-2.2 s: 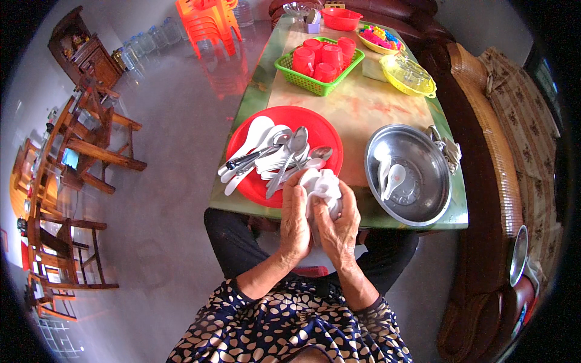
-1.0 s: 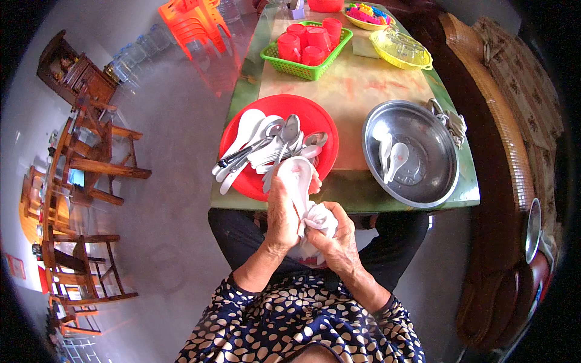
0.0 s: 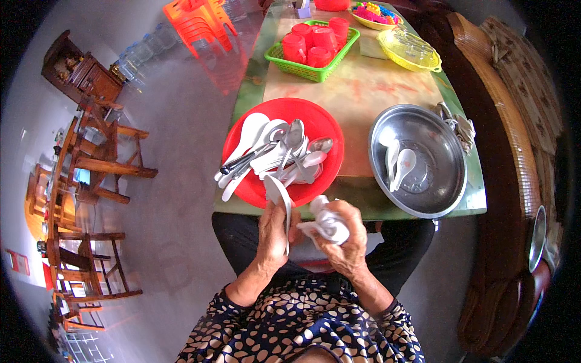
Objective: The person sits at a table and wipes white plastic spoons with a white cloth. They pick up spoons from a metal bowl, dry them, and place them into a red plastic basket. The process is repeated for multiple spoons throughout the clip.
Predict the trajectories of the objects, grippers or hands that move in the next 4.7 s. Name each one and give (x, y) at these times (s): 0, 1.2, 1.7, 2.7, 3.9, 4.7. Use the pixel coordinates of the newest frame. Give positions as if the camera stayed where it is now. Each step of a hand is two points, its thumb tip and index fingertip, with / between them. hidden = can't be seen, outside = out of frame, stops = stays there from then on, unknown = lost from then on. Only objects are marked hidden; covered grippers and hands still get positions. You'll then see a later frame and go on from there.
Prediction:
white cloth: (327, 225) (318, 247) (332, 241) (361, 245) (372, 246) (428, 197)
white plastic soup spoon: (280, 200) (269, 169) (275, 134) (284, 140) stops
white plastic soup spoon: (404, 165) (404, 165) (404, 165) (404, 165) (403, 149) (399, 165)
left hand: (279, 201)/(295, 196) (263, 175)/(262, 169) (260, 138)/(260, 126) (391, 186)/(381, 173) (388, 161)/(381, 166) (381, 183)/(378, 190)
right hand: (306, 235)/(326, 207) (313, 246)/(316, 230) (328, 239)/(330, 224) (359, 242)/(361, 227) (371, 242)/(374, 228) (419, 200)/(436, 188)

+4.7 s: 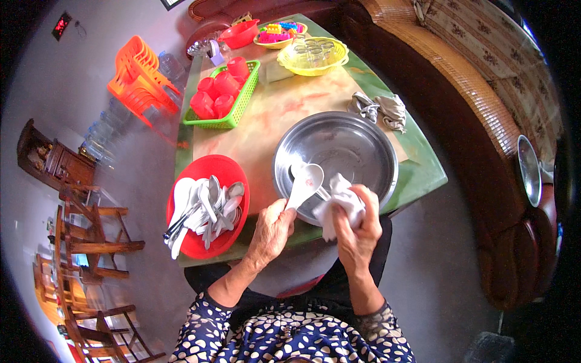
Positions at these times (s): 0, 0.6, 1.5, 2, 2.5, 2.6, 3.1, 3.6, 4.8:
white cloth: (341, 205) (289, 206) (278, 206) (269, 212) (270, 209) (276, 198) (265, 215) (271, 189) (232, 218)
white plastic soup spoon: (306, 183) (280, 207) (272, 226) (266, 227) (261, 227) (261, 222) (253, 204) (244, 209) (225, 206)
left hand: (292, 208)/(296, 214) (274, 233)/(282, 225) (270, 240)/(277, 231) (267, 241)/(273, 230) (258, 247)/(261, 234) (259, 246)/(262, 235) (248, 238)/(248, 222) (244, 236)/(253, 232) (238, 238)/(240, 226)
right hand: (333, 212)/(348, 192) (289, 223)/(280, 199) (282, 222)/(265, 200) (267, 230)/(258, 199) (268, 215)/(264, 188) (267, 205)/(273, 181) (250, 226)/(253, 212) (261, 198)/(271, 174) (222, 237)/(225, 200)

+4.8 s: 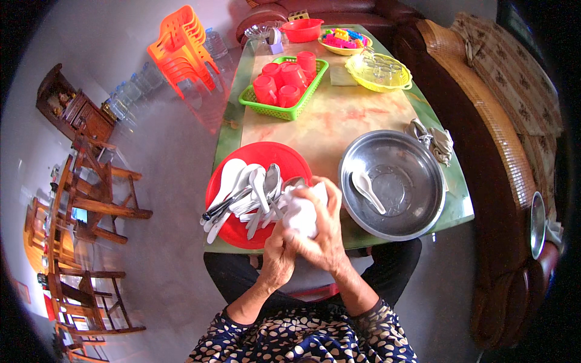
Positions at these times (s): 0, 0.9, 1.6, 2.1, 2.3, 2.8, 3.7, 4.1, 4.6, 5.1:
white cloth: (303, 212) (298, 209) (281, 230) (292, 215) (280, 244) (333, 190) (297, 214) (296, 224) (279, 251) (284, 204)
white plastic soup spoon: (292, 198) hidden hidden hidden (288, 196) (292, 202) (282, 188) (292, 190) (273, 204) (277, 230)
left hand: (299, 234)/(299, 222) (295, 234)/(302, 228) (296, 242)/(293, 228) (296, 235)/(298, 226) (291, 251)/(291, 227) (288, 231)/(297, 216) (279, 221)/(277, 200) (261, 210)/(256, 189) (265, 195)/(272, 179) (260, 202)/(278, 187)
right hand: (287, 230)/(300, 192) (289, 222)/(295, 196) (280, 232)/(286, 205) (287, 220)/(295, 189) (270, 257)/(281, 213) (331, 204)/(338, 171) (290, 219)/(297, 192) (287, 226)/(308, 193) (289, 247)/(285, 224) (281, 224)/(276, 189)

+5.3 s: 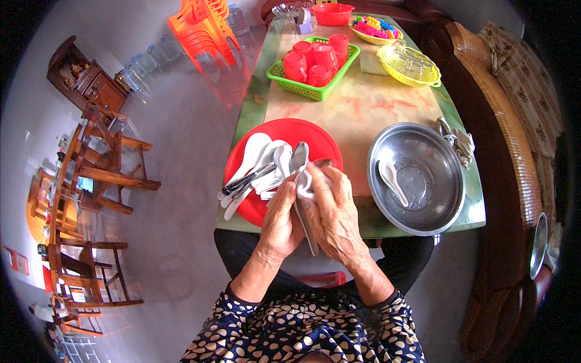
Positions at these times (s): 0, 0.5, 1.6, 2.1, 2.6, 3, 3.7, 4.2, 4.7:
white cloth: (306, 184) (310, 203) (307, 231) (303, 208) (301, 244) (314, 223) (302, 196) (301, 231) (328, 216)
white plastic soup spoon: (302, 213) (300, 197) (298, 198) (296, 193) (286, 194) (293, 201) (298, 193) (291, 197) (300, 206)
left hand: (288, 182)/(308, 168) (286, 183)/(308, 171) (279, 184)/(307, 179) (278, 183)/(302, 175) (262, 178)/(292, 170) (272, 183)/(304, 178) (278, 193)/(310, 187) (265, 187)/(296, 182) (273, 189)/(304, 182)
right hand: (312, 203)/(315, 168) (307, 221)/(303, 201) (304, 235)/(298, 218) (305, 216)/(300, 199) (301, 254)/(294, 237) (315, 240)/(313, 221) (303, 206)/(306, 191) (300, 238)/(297, 222) (320, 222)/(329, 204)

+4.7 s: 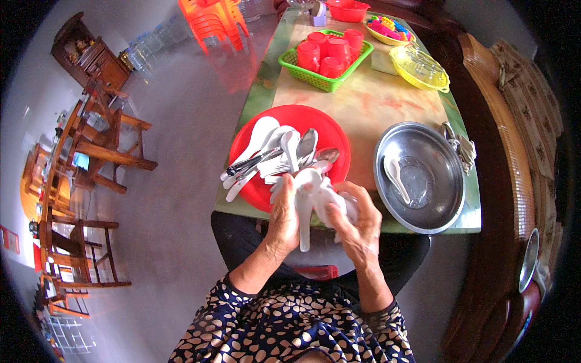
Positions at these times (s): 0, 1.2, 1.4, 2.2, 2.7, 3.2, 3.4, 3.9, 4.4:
white cloth: (334, 205) (327, 188) (321, 191) (374, 198) (352, 197) (332, 213) (343, 199) (336, 194) (329, 222)
white plastic soup spoon: (306, 193) (311, 201) (312, 206) (332, 198) (327, 207) (332, 192) (325, 215) (320, 211) (314, 184)
left hand: (281, 173)/(312, 169) (316, 215)/(314, 236) (315, 216)/(311, 236) (310, 214)/(322, 216) (318, 227)/(320, 215) (319, 226)/(317, 211) (324, 232)/(322, 217) (322, 223)/(321, 215) (304, 208)/(309, 205)
right hand: (327, 210)/(335, 193) (323, 208)/(315, 192) (325, 207)/(317, 184) (382, 189)/(367, 180) (357, 185)/(357, 169) (316, 220)/(328, 200) (339, 190)/(344, 176) (358, 180)/(341, 170) (332, 219)/(336, 192)

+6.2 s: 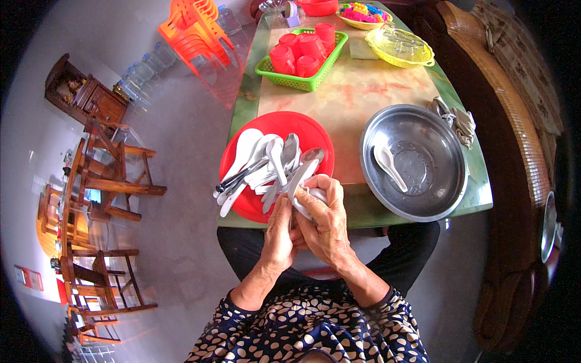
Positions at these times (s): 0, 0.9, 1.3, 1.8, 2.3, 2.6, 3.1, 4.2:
white cloth: (311, 200) (324, 246) (325, 244) (335, 244) (350, 247) (357, 242) (358, 243) (384, 181)
white plastic soup spoon: (301, 178) (302, 170) (299, 164) (297, 162) (304, 158) stops
small white plastic spoon: hidden (386, 161) (386, 161) (386, 161) (386, 161) (378, 160) (398, 152) (368, 199)
left hand: (281, 199)/(301, 195) (295, 189)/(294, 181) (294, 183)/(290, 172) (292, 177)/(285, 161) (392, 179)/(376, 176) (385, 183)/(374, 176) (388, 166)/(382, 164) (364, 209)/(364, 197)
right hand: (298, 212)/(295, 190) (328, 250)/(320, 235) (328, 249)/(321, 234) (338, 248)/(331, 232) (353, 250)/(345, 236) (358, 247)/(352, 232) (359, 247)/(351, 233) (391, 177)/(389, 164)

